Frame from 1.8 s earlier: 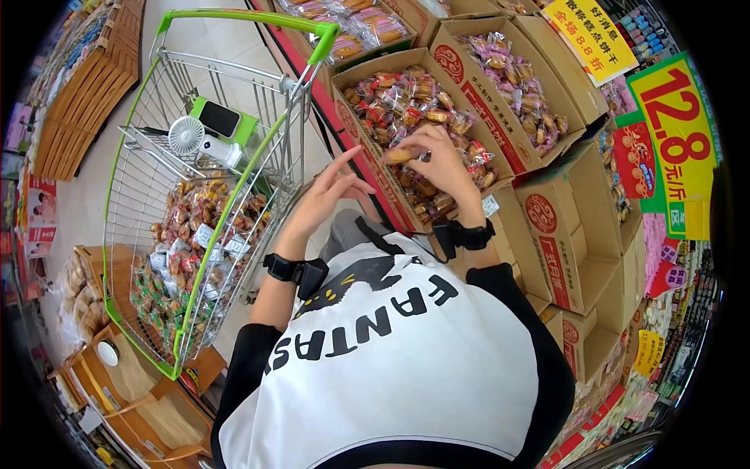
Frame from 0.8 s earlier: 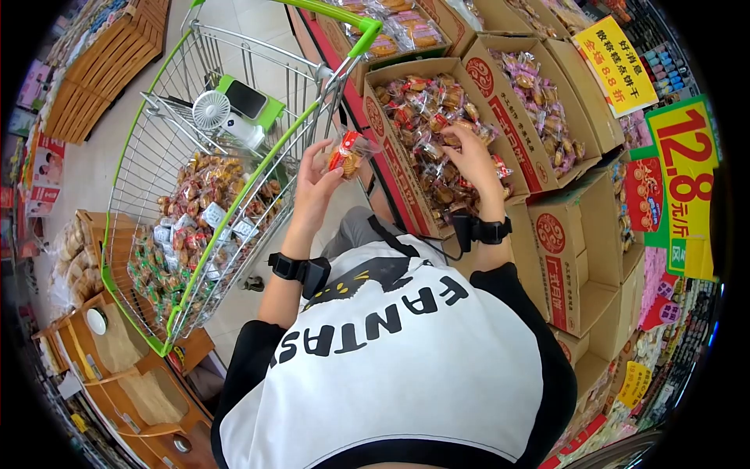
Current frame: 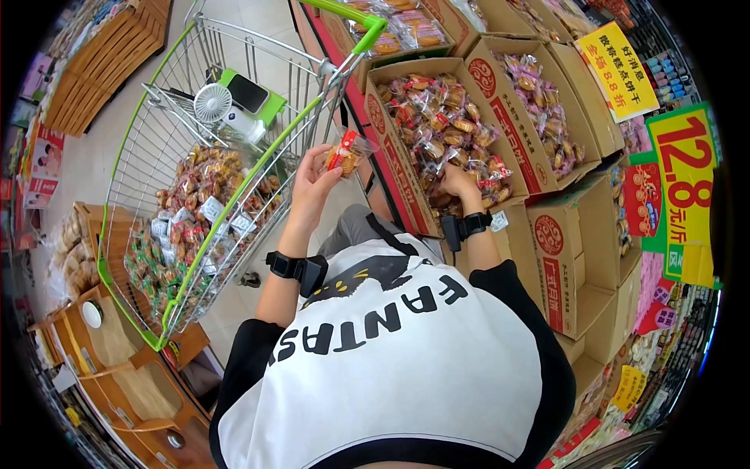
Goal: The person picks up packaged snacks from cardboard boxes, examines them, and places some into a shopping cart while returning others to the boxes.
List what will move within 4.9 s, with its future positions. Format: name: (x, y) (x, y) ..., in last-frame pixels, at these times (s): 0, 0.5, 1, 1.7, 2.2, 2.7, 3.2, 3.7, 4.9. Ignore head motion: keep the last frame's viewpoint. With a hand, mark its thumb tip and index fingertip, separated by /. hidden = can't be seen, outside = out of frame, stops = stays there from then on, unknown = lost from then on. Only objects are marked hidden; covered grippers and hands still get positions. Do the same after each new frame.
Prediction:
small cake in red and clear wrapper: (345, 156) (341, 159) (345, 165) (278, 181) (197, 223) (197, 265) hidden hidden hidden
small cake in red and clear wrapper: hidden (439, 181) (378, 126) (276, 168) (193, 216) (194, 256) hidden hidden hidden
left hand: (338, 165)/(332, 143) (336, 168)/(328, 152) (337, 169)/(333, 156) (257, 174)/(268, 161) (194, 225)/(190, 217) (189, 266)/(194, 262) (139, 268)/(140, 264) (187, 276)/(188, 267) (326, 171)/(336, 167)
right hand: (442, 186)/(443, 177) (438, 172)/(444, 173) (401, 139)/(406, 134) (306, 176)/(305, 172) (213, 212)/(199, 189) (197, 250)/(195, 242) (153, 243)/(141, 226) (247, 230)/(236, 229) (437, 140)/(436, 132)

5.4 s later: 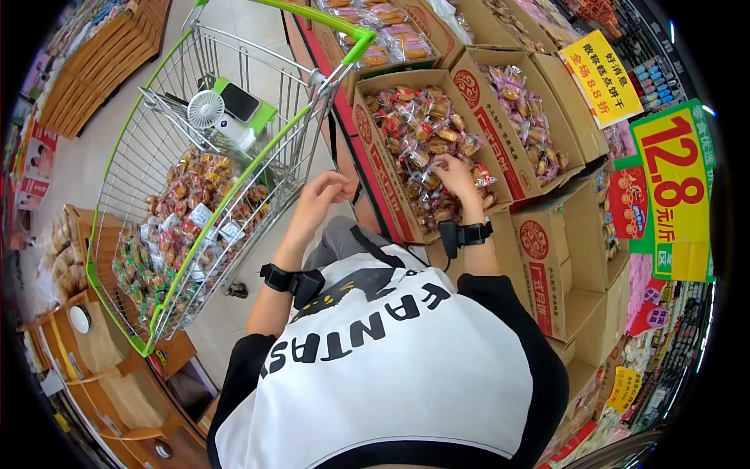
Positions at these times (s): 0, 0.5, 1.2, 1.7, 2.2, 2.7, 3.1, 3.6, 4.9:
small cake in red and clear wrapper: hidden hidden (436, 136) (439, 135) (380, 136) (339, 170) (313, 174) (319, 175) (250, 204)
small cake in red and clear wrapper: hidden hidden hidden (449, 134) (400, 133) (364, 150) (364, 156) (355, 158) (249, 197)
right hand: (435, 164)/(438, 156) (429, 140)/(438, 116) (437, 146)/(442, 123) (435, 141)/(451, 126) (386, 144)/(394, 117) (361, 157)/(364, 132) (368, 161)/(371, 143) (370, 163)/(361, 152) (278, 207)/(247, 196)

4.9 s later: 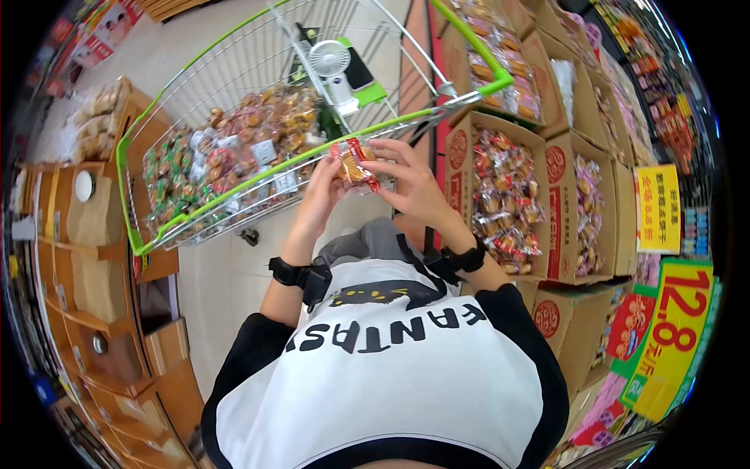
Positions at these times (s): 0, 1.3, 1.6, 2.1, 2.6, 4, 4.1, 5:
small cake in red and clear wrapper: (349, 169) (296, 198) (305, 206) (326, 204) (349, 204) (296, 193) (281, 195) hidden
small cake in red and clear wrapper: (356, 163) (302, 196) (310, 204) (332, 203) (354, 204) (299, 187) (283, 188) hidden
left hand: (334, 158)/(345, 152) (291, 186)/(300, 179) (294, 185)/(305, 183) (315, 181)/(324, 180) (345, 180)/(354, 183) (301, 194)/(300, 180) (288, 195)/(286, 180) (212, 151)/(218, 146)
right hand: (381, 187)/(363, 162) (322, 210)/(307, 190) (332, 213)/(316, 194) (356, 216)/(340, 196) (378, 214)/(367, 195) (318, 181)/(308, 170) (302, 177)/(293, 168) (288, 160)/(276, 152)

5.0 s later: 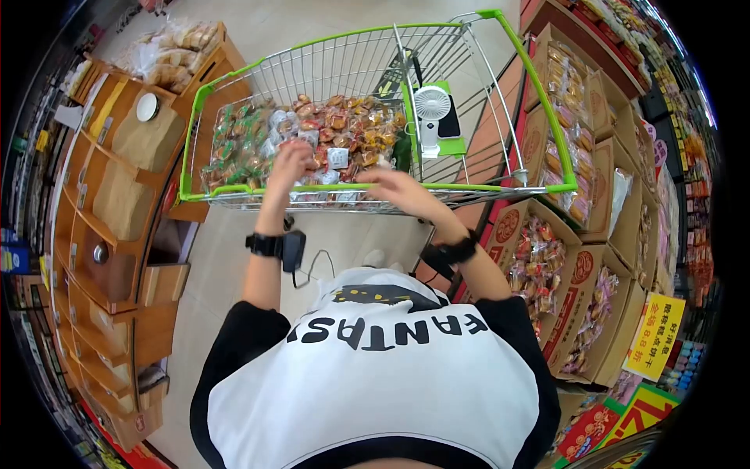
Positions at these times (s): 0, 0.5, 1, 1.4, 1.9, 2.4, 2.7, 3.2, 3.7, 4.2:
small cake in red and clear wrapper: hidden hidden hidden hidden hidden hidden hidden (498, 332) (511, 310) (526, 274)
left hand: (304, 147)/(310, 145) (474, 220)/(479, 223) (498, 280)/(498, 286) (498, 292)/(497, 297) (504, 325)/(506, 327) (481, 332)/(508, 329) (478, 334)/(503, 327) (493, 337)/(505, 326) (514, 308)/(517, 304) (534, 266)/(538, 271)
right hand: (372, 188)/(363, 175) (503, 261)/(502, 249) (507, 324)/(511, 320) (518, 353)/(520, 353) (513, 338)/(517, 336) (511, 339)/(518, 338) (506, 338)/(518, 338) (509, 339)/(523, 335) stops

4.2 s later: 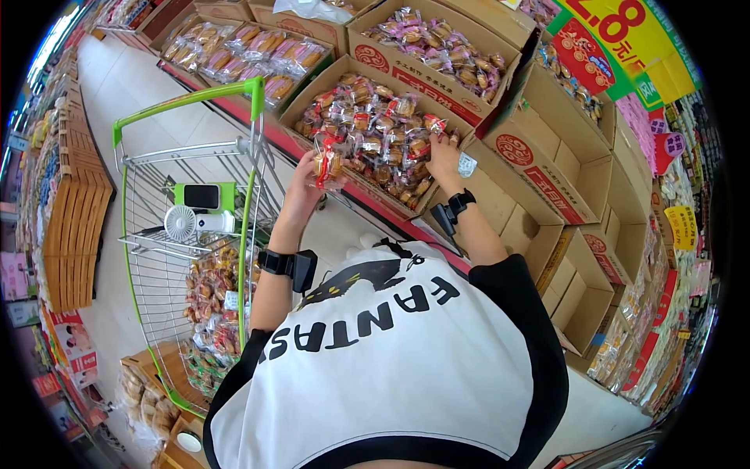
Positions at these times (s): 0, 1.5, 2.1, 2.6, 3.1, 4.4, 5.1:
small cake in red and clear wrapper: (328, 165) (285, 207) (247, 232) (223, 274) (234, 342) hidden hidden
small cake in red and clear wrapper: (446, 140) (323, 178) (238, 219) (221, 267) (231, 336) hidden hidden
left hand: (316, 159)/(331, 145) (264, 209)/(277, 190) (225, 239)/(232, 214) (224, 278)/(211, 257) (236, 344)/(228, 340) (226, 352)/(224, 345) (222, 287)/(224, 280)
right hand: (435, 157)/(435, 136) (351, 179)/(332, 173) (260, 221)/(250, 224) (255, 280)/(244, 289) (240, 332)/(227, 324) (205, 324)/(195, 323) outside

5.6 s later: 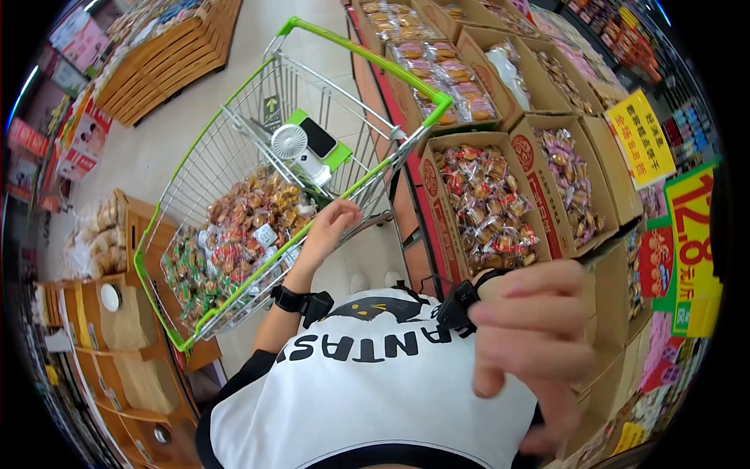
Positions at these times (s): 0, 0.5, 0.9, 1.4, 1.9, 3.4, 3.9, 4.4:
small cake in red and clear wrapper: hidden hidden hidden hidden hidden (483, 209) (475, 200) (462, 205)
small cake in red and clear wrapper: hidden hidden hidden hidden hidden hidden (491, 231) (515, 230)
left hand: (349, 211)/(358, 208) (416, 212)/(424, 214) (455, 227)/(458, 231) (474, 219)/(477, 215) (489, 212)/(485, 206) (489, 210)/(483, 202) (480, 196)/(474, 191) (458, 198)/(456, 190)
right hand: (458, 376)/(492, 380) (543, 231)/(554, 246) (518, 240)/(520, 243) (510, 233)/(499, 242) (497, 238)/(497, 236) (475, 235)/(485, 229) (489, 226)/(492, 230) (512, 225)/(527, 219)

